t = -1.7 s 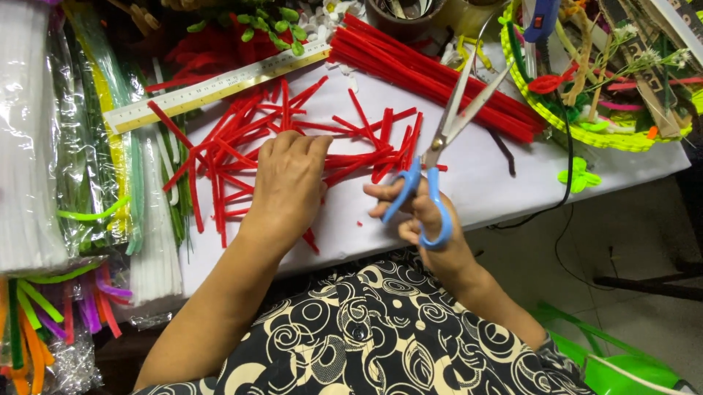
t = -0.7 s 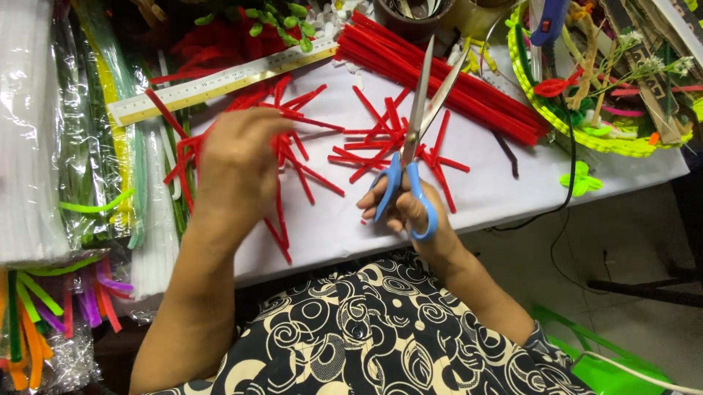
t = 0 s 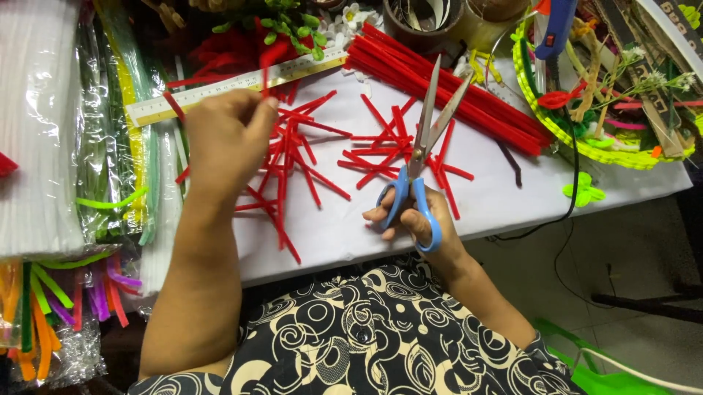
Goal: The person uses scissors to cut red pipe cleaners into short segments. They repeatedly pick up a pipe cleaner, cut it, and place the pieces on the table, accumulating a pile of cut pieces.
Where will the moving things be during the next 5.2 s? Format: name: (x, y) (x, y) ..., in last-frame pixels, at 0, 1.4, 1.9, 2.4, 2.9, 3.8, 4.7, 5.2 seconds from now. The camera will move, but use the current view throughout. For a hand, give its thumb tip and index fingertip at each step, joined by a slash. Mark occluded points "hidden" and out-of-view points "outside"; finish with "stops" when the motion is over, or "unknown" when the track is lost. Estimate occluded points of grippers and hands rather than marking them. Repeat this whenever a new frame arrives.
blue-handled scissors: (418, 155) (381, 178) (386, 187) (393, 181) (394, 181) (426, 171) (378, 195) (381, 192)
red pipe cleaner: (265, 79) (343, 91) (352, 85) (389, 147) (386, 151) (371, 151) (375, 152) (382, 167)
left hand: (279, 106)/(279, 112) (295, 94)/(308, 80) (309, 102)/(309, 84) (356, 159)/(378, 151) (355, 157)/(385, 151) (329, 159)/(328, 154) (362, 156)/(357, 133) (371, 169)/(358, 157)
right hand: (403, 215)/(383, 203) (382, 251)/(366, 212) (401, 275)/(372, 240) (396, 250)/(379, 238) (397, 253)/(384, 241) (438, 225)/(419, 238) (388, 267)/(371, 249) (385, 264)/(381, 251)

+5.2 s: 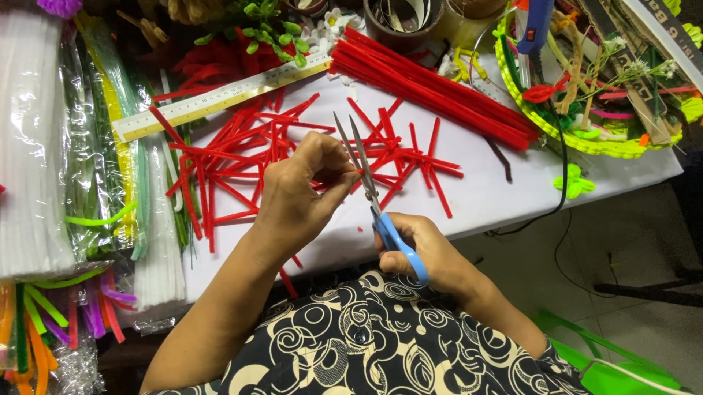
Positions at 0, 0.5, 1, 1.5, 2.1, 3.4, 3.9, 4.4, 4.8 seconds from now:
blue-handled scissors: (370, 193) (411, 176) (434, 159) (405, 137) (386, 172) (367, 204) (371, 199) (419, 172) (418, 169)
red pipe cleaner: (368, 169) (378, 142) hidden hidden hidden hidden hidden hidden hidden
red pipe cleaner: hidden hidden hidden hidden (164, 116) (371, 170) (379, 169) hidden hidden
left hand: (358, 171)/(344, 160) (362, 147)/(347, 126) (304, 141)/(307, 129) (262, 180)/(240, 191) (184, 163)/(189, 166) (341, 185)/(341, 181) (347, 185)/(351, 183) (329, 190)/(331, 174) (329, 185)/(328, 173)
right hand: (377, 265)/(374, 252) (413, 230)/(385, 227) (438, 204)/(391, 206) (385, 176)/(374, 178) (394, 238)/(363, 218) (376, 272)/(376, 258) (374, 263)/(378, 255) (416, 223)/(411, 233) (431, 220)/(411, 232)

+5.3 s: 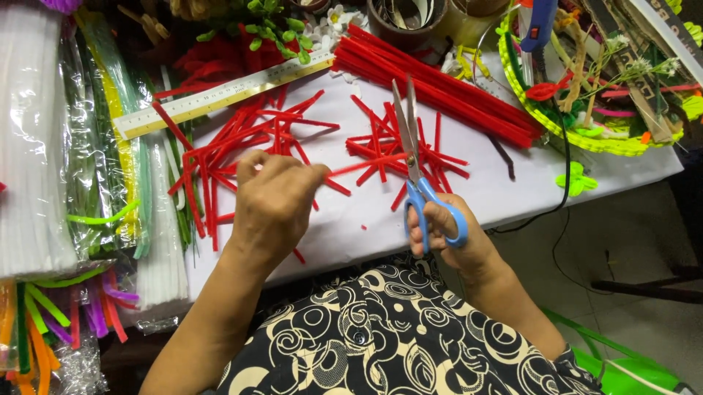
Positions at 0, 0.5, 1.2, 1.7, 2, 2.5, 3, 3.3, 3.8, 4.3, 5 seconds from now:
blue-handled scissors: (413, 163) (372, 202) (383, 188) (419, 169) (440, 158) (406, 179) (372, 210) (389, 188) (398, 186) (419, 168) (398, 192)
red pipe cleaner: (362, 166) (369, 117) (398, 149) (395, 145) hidden hidden hidden hidden hidden hidden hidden
red pipe cleaner: hidden hidden hidden hidden hidden (277, 148) (330, 110) (362, 157) (373, 168) (372, 159) (337, 127)
left hand: (319, 172)/(328, 173) (332, 151)/(327, 144) (367, 159)/(370, 166) (380, 146)/(382, 151) (338, 130)/(328, 115) (290, 160)/(266, 154) (305, 156)/(308, 150) (330, 173)/(334, 171) (341, 176)/(344, 182) (318, 181)/(323, 169) (300, 159)/(307, 160)
right hand: (425, 201)/(411, 224) (388, 263)/(370, 254) (386, 250)/(387, 247) (409, 228)/(403, 228) (490, 188)/(414, 218) (459, 220)/(395, 244) (405, 274)/(375, 268) (411, 244)/(380, 247) (421, 238)/(389, 245) (444, 217)/(412, 232) (418, 262)/(384, 236)

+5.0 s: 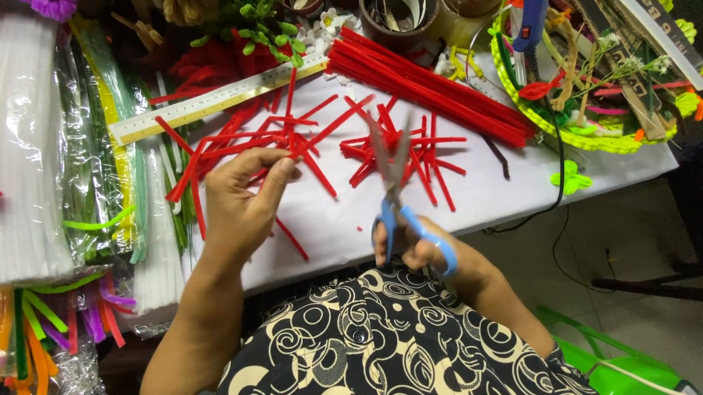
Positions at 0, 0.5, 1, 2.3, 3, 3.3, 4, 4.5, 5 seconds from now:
blue-handled scissors: (392, 192) (379, 191) (383, 191) (417, 136) (409, 161) (373, 188) (374, 189) (352, 210) (383, 182)
red pipe cleaner: (330, 128) (355, 170) (361, 173) hidden hidden hidden hidden hidden hidden
red pipe cleaner: hidden hidden hidden hidden (153, 72) (251, 58) (250, 139) (287, 75) (344, 159)
left hand: (293, 161)/(300, 162) (336, 180)/(342, 179) (341, 184)/(347, 183) (202, 154)/(186, 150) (122, 108)/(111, 89) (195, 142)/(201, 110) (214, 150)/(208, 162) (234, 141)/(223, 141) (314, 180)/(315, 181)
right hand: (412, 261)/(379, 236) (394, 260)/(377, 247) (402, 260)/(386, 251) (396, 198)/(384, 179) (409, 230)/(377, 214) (381, 262)/(360, 244) (383, 260)/(363, 245) (372, 285)/(355, 267) (404, 239)/(368, 242)

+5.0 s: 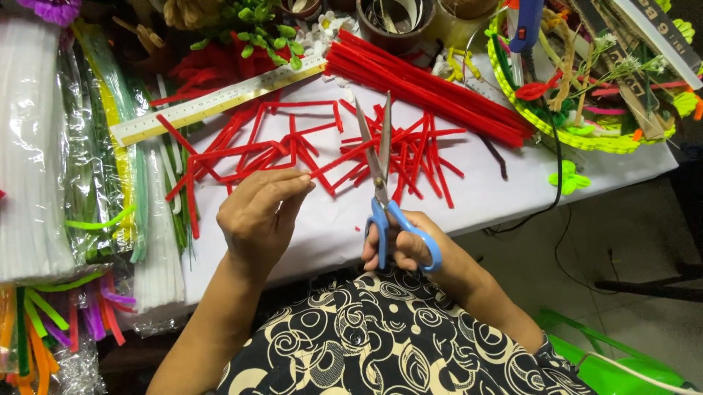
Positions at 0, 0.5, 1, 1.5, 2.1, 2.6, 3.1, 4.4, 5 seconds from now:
blue-handled scissors: (380, 183) (384, 179) (387, 177) (398, 171) (378, 185) (366, 196) (380, 186) (423, 164) (409, 175)
red pipe cleaner: (341, 160) (350, 172) (355, 173) (355, 166) (325, 127) (367, 145) (381, 158) hidden hidden
left hand: (311, 181)/(312, 182) (323, 189)/(322, 192) (329, 191)/(328, 197) (315, 187)/(315, 188) (288, 134)/(290, 128) (344, 151)/(346, 149) (368, 161)/(370, 161) (225, 136)/(227, 127) (243, 166)/(246, 159)
right hand: (400, 239)/(365, 243) (394, 236)/(371, 235) (391, 231)/(373, 232) (407, 216)/(392, 234) (404, 239)/(364, 238) (379, 256)/(361, 252) (389, 248)/(375, 245) (456, 212)/(405, 230) (442, 229)/(390, 236)

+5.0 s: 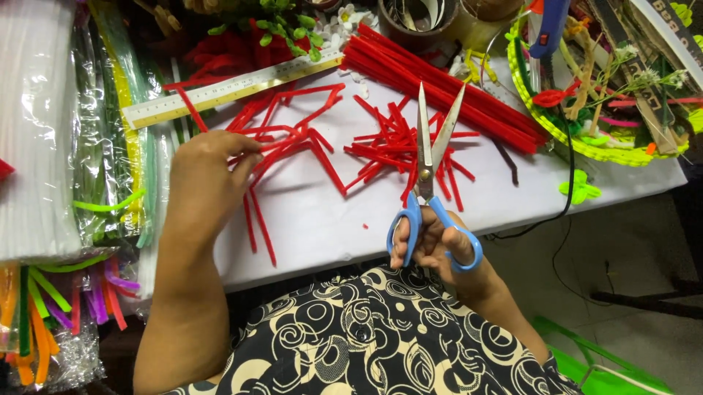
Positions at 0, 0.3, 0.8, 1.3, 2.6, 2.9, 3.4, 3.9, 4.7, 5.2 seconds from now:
blue-handled scissors: (425, 176) (408, 193) (393, 192) (408, 187) (416, 178) (423, 169) (426, 172) (395, 193) (411, 184) (453, 163)
red pipe cleaner: (269, 143) (270, 80) (368, 151) (382, 163) (379, 156) (381, 154) (322, 89) (404, 149) (426, 151) hidden
left hand: (257, 157)/(260, 150) (254, 132)/(254, 124) (338, 160)/(342, 159) (349, 172)/(351, 173) (346, 170)/(348, 160) (340, 180)/(345, 161) (306, 114)/(293, 108) (379, 157)/(374, 114) (404, 159)/(398, 124) (321, 174)/(295, 188)
right hand: (457, 231)/(401, 236) (432, 263)/(389, 254) (401, 257)/(384, 251) (412, 253)/(394, 249) (423, 240)/(404, 239) (441, 219)/(411, 232) (449, 234)/(395, 222) (405, 264)/(384, 250) (404, 234)/(406, 247) (489, 216)/(414, 219)

